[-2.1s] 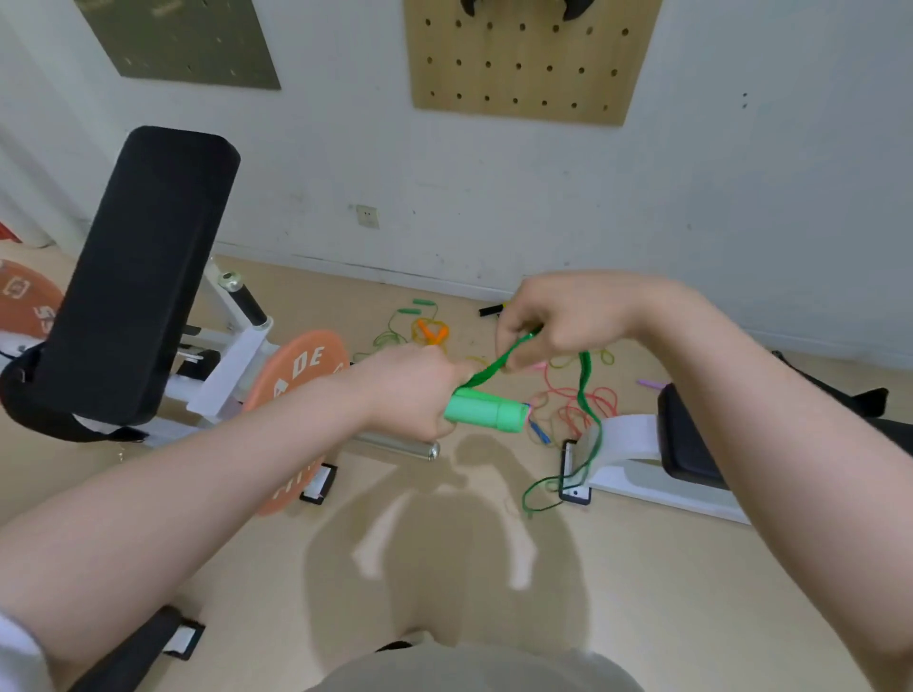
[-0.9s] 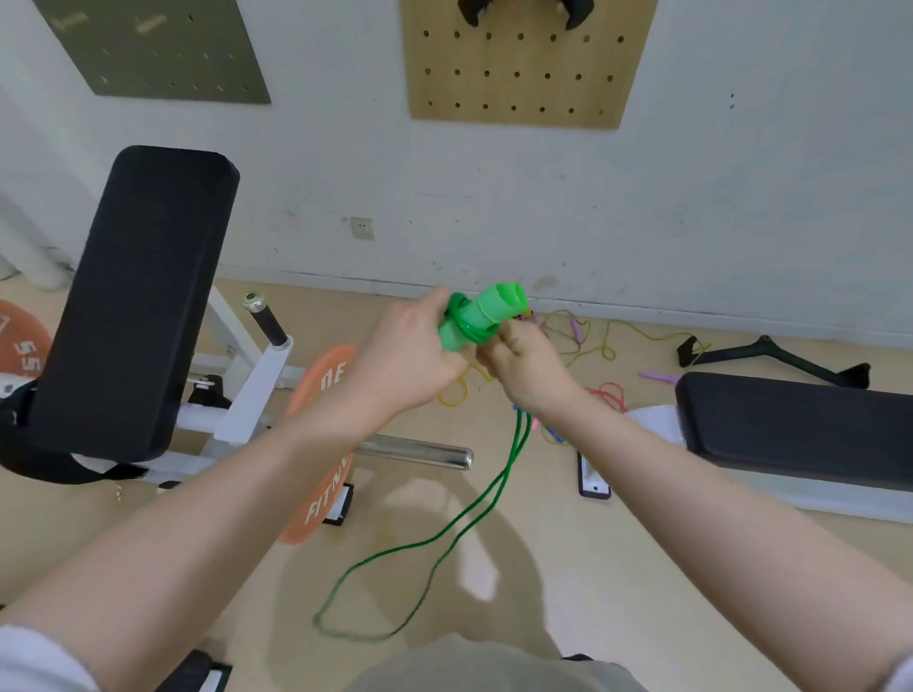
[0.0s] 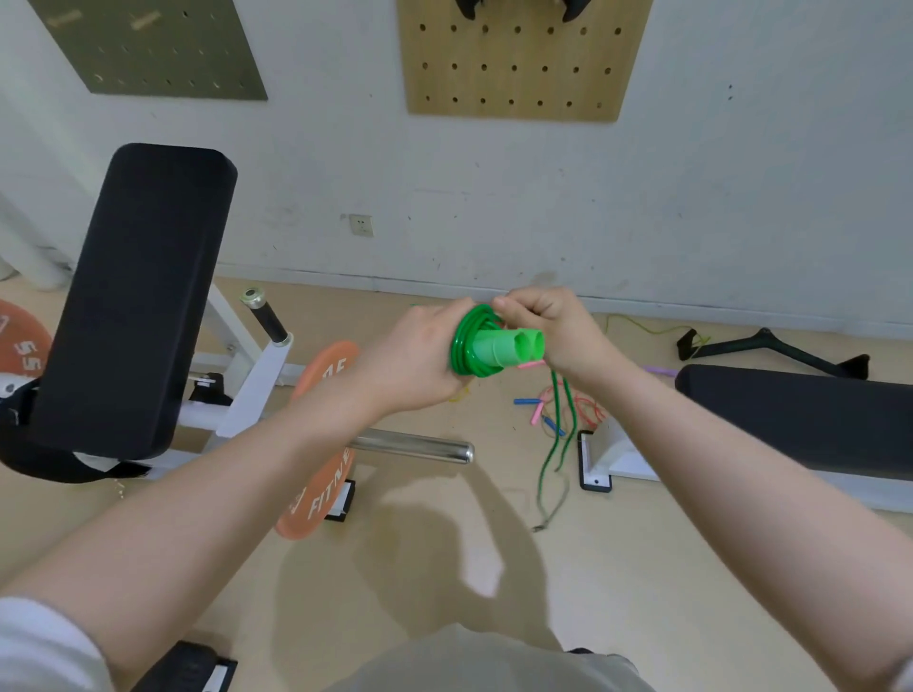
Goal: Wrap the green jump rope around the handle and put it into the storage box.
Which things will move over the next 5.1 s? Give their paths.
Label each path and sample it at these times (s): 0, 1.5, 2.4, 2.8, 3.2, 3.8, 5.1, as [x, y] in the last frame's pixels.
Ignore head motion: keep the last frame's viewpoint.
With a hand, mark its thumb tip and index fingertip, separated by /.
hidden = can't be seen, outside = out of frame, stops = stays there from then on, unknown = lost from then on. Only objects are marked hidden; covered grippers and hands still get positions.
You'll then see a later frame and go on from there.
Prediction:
green jump rope with thick light green handles: [488, 345] [499, 357] [502, 388] [482, 322] [488, 404] [507, 337] [487, 362]
left hand: [477, 353]/[476, 321] [484, 383]/[503, 276] [474, 403]/[502, 304] [466, 363]/[467, 301] [453, 416]/[480, 372] [510, 385]/[498, 313] [477, 398]/[463, 350]
right hand: [487, 302]/[497, 332] [479, 350]/[485, 352] [493, 342]/[514, 360] [494, 380]/[497, 406] [493, 364]/[506, 371] [512, 376]/[511, 405] [488, 426]/[499, 420]

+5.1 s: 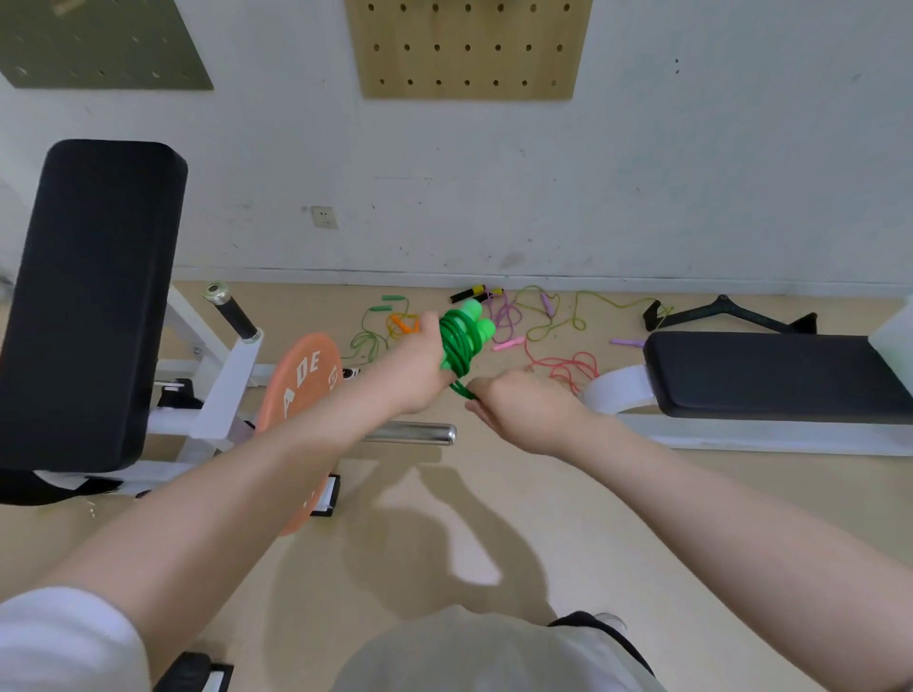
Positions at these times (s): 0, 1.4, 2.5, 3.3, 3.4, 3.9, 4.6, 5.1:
green jump rope with thick light green handles: [462, 334] [485, 333] [501, 362] [475, 361] [479, 363] [492, 365] [485, 318] [478, 324]
left hand: [455, 369]/[438, 324] [492, 304]/[510, 318] [523, 369]/[530, 337] [503, 355]/[498, 321] [507, 356]/[499, 321] [515, 359]/[519, 330] [506, 332]/[502, 315] [483, 320]/[487, 322]
right hand: [468, 394]/[478, 389] [500, 294]/[502, 323] [544, 386]/[540, 402] [495, 325]/[491, 331] [501, 325]/[498, 334] [513, 333]/[516, 332] [508, 302]/[509, 288] [522, 310]/[515, 294]

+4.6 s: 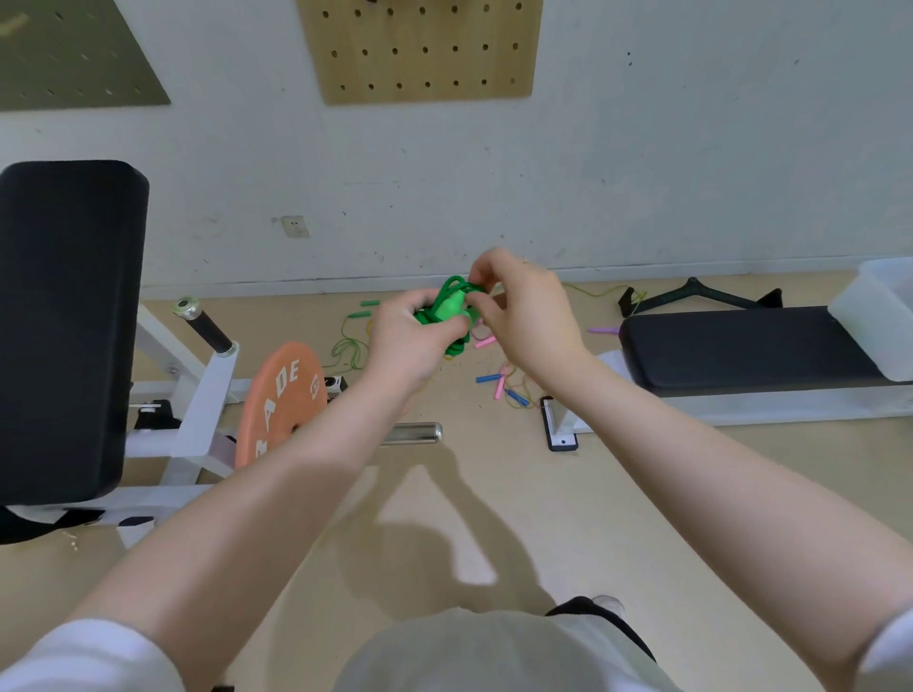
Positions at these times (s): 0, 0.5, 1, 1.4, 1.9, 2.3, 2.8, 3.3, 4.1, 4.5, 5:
green jump rope with thick light green handles: [451, 308] [446, 316] [429, 325] [429, 301] [422, 349] [479, 285] [680, 266] outside outside outside outside
left hand: [473, 321]/[467, 304] [451, 311]/[455, 314] [436, 297]/[444, 300] [436, 300]/[439, 297] [425, 325]/[430, 328] [457, 260]/[490, 286] [622, 256]/[649, 273] [873, 251]/[821, 228] outside [897, 255]/[891, 256] [861, 267]/[859, 268]
right hand: [472, 292]/[471, 277] [487, 299]/[480, 284] [445, 279]/[447, 285] [437, 290]/[442, 307] [432, 350]/[435, 338] [479, 295]/[487, 277] [648, 299]/[636, 254] [875, 251]/[875, 226] outside outside [896, 294]/[890, 293]

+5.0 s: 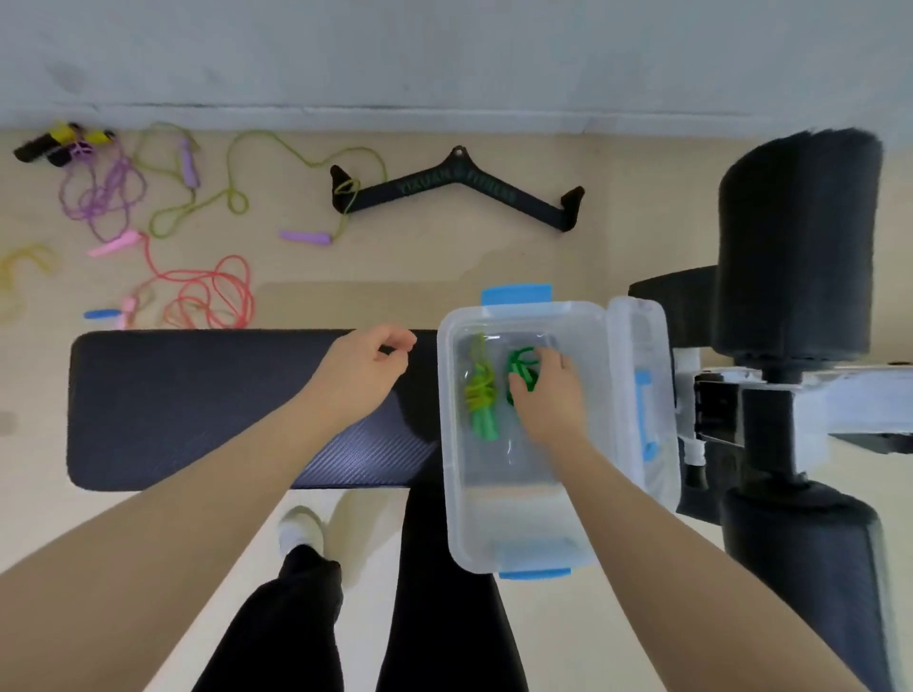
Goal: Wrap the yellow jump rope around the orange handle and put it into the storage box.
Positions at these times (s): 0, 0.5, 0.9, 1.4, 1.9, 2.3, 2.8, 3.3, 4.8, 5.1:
green jump rope with thick light green handles: [522, 371] [553, 365] stops
yellow jump rope with orange handles: [20, 271] [20, 271] [20, 271] [20, 271] [20, 271] [20, 271] [10, 241] outside outside outside
left hand: [401, 349]/[419, 339] outside outside outside outside outside outside outside outside outside
right hand: [515, 374]/[531, 353] [13, 356]/[32, 350] outside outside outside outside outside outside unknown

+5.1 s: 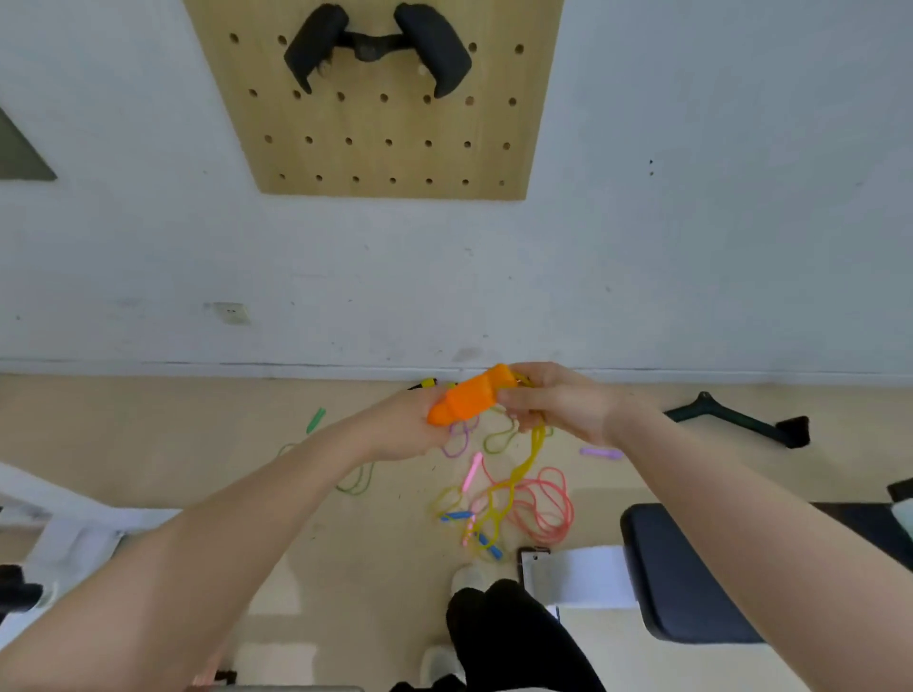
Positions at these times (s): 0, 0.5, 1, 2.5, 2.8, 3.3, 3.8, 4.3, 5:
yellow jump rope with orange handles: [478, 395] [416, 430] [600, 643] outside outside outside outside outside [733, 655]
left hand: [451, 430]/[461, 429] [463, 414]/[454, 428] [673, 628]/[644, 550] outside outside outside outside outside [679, 659]/[643, 602]
right hand: [486, 395]/[492, 401] [474, 444]/[487, 444] outside outside outside outside outside outside outside

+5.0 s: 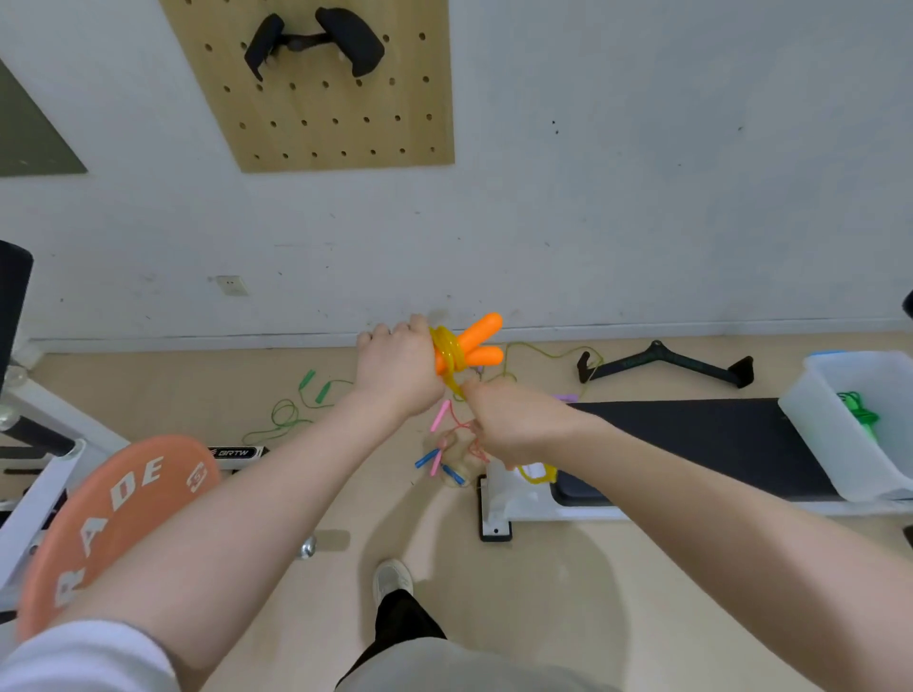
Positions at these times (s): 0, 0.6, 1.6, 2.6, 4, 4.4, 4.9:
yellow jump rope with orange handles: [458, 351] [513, 390] [478, 359] [488, 357] [508, 376] [464, 344] [509, 441]
left hand: [432, 361]/[415, 334] [521, 420]/[511, 273] [470, 382]/[444, 340] [477, 397]/[444, 314] [496, 426]/[473, 377] [474, 394]/[440, 347] [478, 451]/[474, 402]
right hand: [480, 421]/[474, 411] [490, 347]/[511, 332] [458, 335]/[478, 403] [495, 334]/[517, 368] [494, 355]/[498, 363] [470, 413]/[469, 421] [469, 426]/[483, 388]

